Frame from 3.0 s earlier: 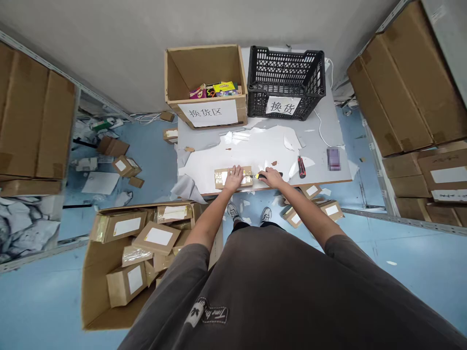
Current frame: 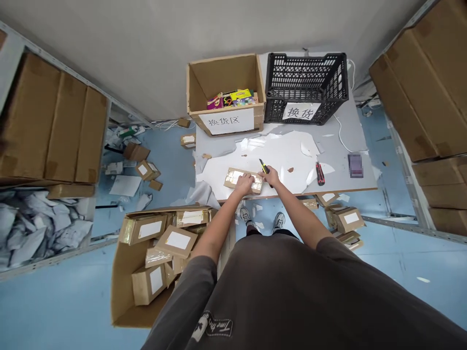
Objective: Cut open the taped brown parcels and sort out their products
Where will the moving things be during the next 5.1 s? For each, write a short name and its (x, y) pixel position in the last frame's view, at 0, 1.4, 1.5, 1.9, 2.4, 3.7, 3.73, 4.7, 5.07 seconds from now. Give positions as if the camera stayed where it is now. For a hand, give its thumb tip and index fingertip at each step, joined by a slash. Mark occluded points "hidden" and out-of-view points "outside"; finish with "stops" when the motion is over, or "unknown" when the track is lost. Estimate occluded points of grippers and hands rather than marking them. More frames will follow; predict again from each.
yellow and black utility knife: (266, 170) (272, 183) (272, 185) (273, 190) (280, 195) (280, 175) (280, 175) (270, 174) (265, 174)
left hand: (252, 193)/(254, 184) (251, 194)/(251, 176) (251, 193)/(251, 176) (252, 194)/(251, 176) (253, 185)/(255, 178) (253, 187)/(254, 179) (253, 187)/(254, 179) (240, 190)/(236, 183) (247, 187)/(239, 179)
right hand: (259, 172)/(264, 172) (266, 184)/(267, 184) (266, 184)/(268, 185) (262, 188)/(268, 191) (271, 191)/(274, 195) (268, 181)/(267, 179) (268, 181)/(266, 178) unknown

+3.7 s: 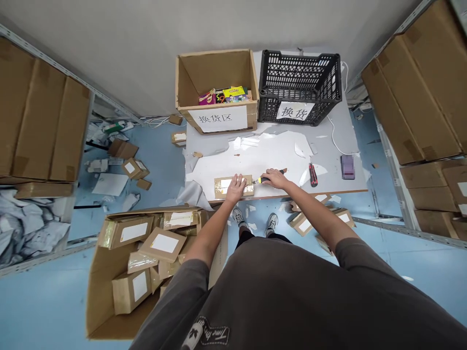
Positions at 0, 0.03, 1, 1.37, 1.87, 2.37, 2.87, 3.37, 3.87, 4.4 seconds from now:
small taped brown parcel: (233, 187) (233, 186) (237, 182) (237, 179) (236, 177) (241, 178) (240, 175) (238, 178) (241, 175) (242, 174)
yellow and black utility knife: (272, 176) (272, 176) (262, 175) (257, 174) (255, 185) (252, 190) (261, 187) (251, 189) (242, 165) (241, 165)
left hand: (245, 188)/(246, 179) (244, 188)/(246, 179) (231, 191)/(227, 183) (238, 188)/(230, 180) (241, 187)/(234, 181) (232, 188)/(232, 186) (236, 188)/(237, 184) (241, 185)/(228, 168) (248, 184)/(231, 164) (249, 183)/(233, 163)

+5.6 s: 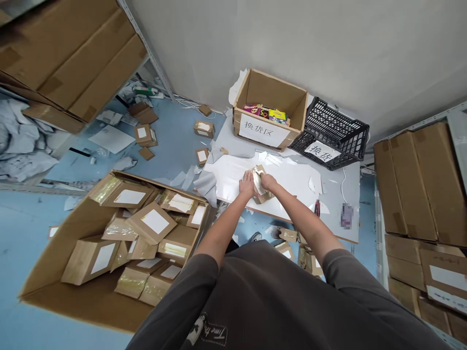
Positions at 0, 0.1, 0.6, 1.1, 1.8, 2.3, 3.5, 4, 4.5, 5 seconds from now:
yellow and black utility knife: (263, 179) (264, 179) (272, 197) (274, 202) (288, 212) (281, 205) (281, 213) (285, 204) (285, 199) (285, 196)
left hand: (259, 196)/(254, 173) (259, 196)/(255, 173) (258, 196)/(253, 173) (257, 194)/(251, 173) (260, 196)/(270, 190) (263, 199)/(268, 192) (265, 199)/(268, 189) stops
right hand: (261, 184)/(261, 177) (261, 185)/(261, 178) (271, 202)/(269, 196) (272, 210)/(270, 200) (286, 203)/(282, 205) (279, 198)/(276, 203) (277, 205)/(275, 210) (278, 200)/(277, 198) (278, 199)/(276, 195) (277, 197)/(276, 193)

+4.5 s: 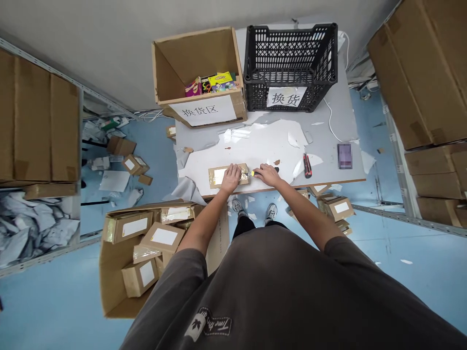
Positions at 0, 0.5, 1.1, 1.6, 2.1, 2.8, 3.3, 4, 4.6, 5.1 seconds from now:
yellow and black utility knife: (264, 172) (263, 168) (266, 166) (251, 185) (240, 161) (246, 172) (256, 187) (257, 190) (261, 185) (260, 185)
left hand: (238, 176)/(242, 168) (239, 175)/(242, 169) (240, 176)/(243, 168) (222, 173)/(223, 165) (224, 179)/(218, 177) (231, 189)/(232, 180) (236, 190)/(237, 178) (236, 190)/(235, 172) (235, 182)/(238, 172) (234, 180)/(236, 168)
right hand: (255, 175)/(254, 171) (254, 174)/(253, 169) (256, 170)/(256, 167) (240, 179)/(250, 182) (232, 160)/(238, 159) (238, 171)/(243, 169) (250, 183)/(251, 187) (245, 186)/(249, 190) (253, 182)/(254, 186) (250, 185)/(251, 183)

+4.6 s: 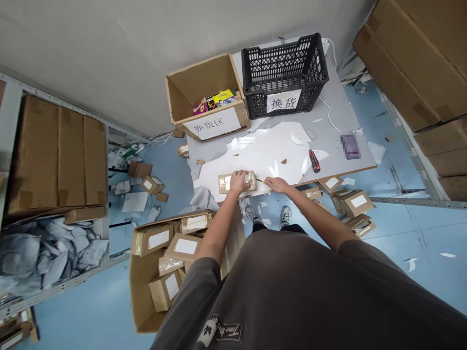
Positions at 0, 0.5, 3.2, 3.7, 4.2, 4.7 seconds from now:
small taped brown parcel: (237, 182) (236, 183) (239, 183) (228, 189) (231, 187) (235, 189)
yellow and black utility knife: (271, 184) (270, 184) (286, 168) stops
left hand: (247, 184)/(248, 174) (246, 183)/(246, 171) (236, 172)/(237, 174) (216, 185)/(217, 182) (234, 191)/(237, 196) (248, 207)/(241, 199)
right hand: (264, 181)/(265, 185) (261, 185)/(261, 183) (247, 177)/(251, 176) (235, 175)/(238, 170) (243, 179)/(241, 169) (249, 178)/(251, 172)

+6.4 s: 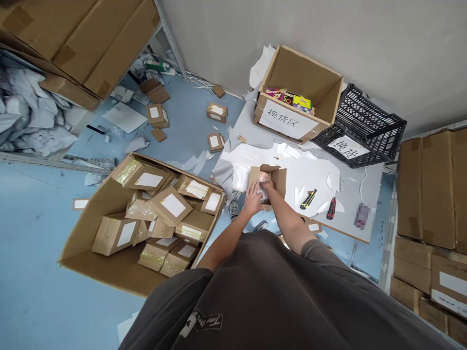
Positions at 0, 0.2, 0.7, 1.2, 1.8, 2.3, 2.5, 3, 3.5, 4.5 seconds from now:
small taped brown parcel: (267, 187) (266, 186) (248, 170) (248, 166) stops
peach-colored product packet: hidden (263, 178) (275, 171) (290, 180) (278, 179) (282, 178) (278, 179) (278, 178) (275, 176) (321, 171)
translucent white protective wrap: hidden (262, 186) (273, 180) (287, 185) (279, 184) (291, 187) (300, 189) (308, 193) stops
left hand: (264, 207)/(262, 200) (263, 207)/(261, 200) (251, 195)/(250, 191) (280, 187)/(279, 177) (272, 184)/(271, 182) (284, 183)/(284, 181) (281, 188)/(280, 182) (283, 190)/(280, 184) (273, 184)/(275, 180) (308, 180)/(302, 168)

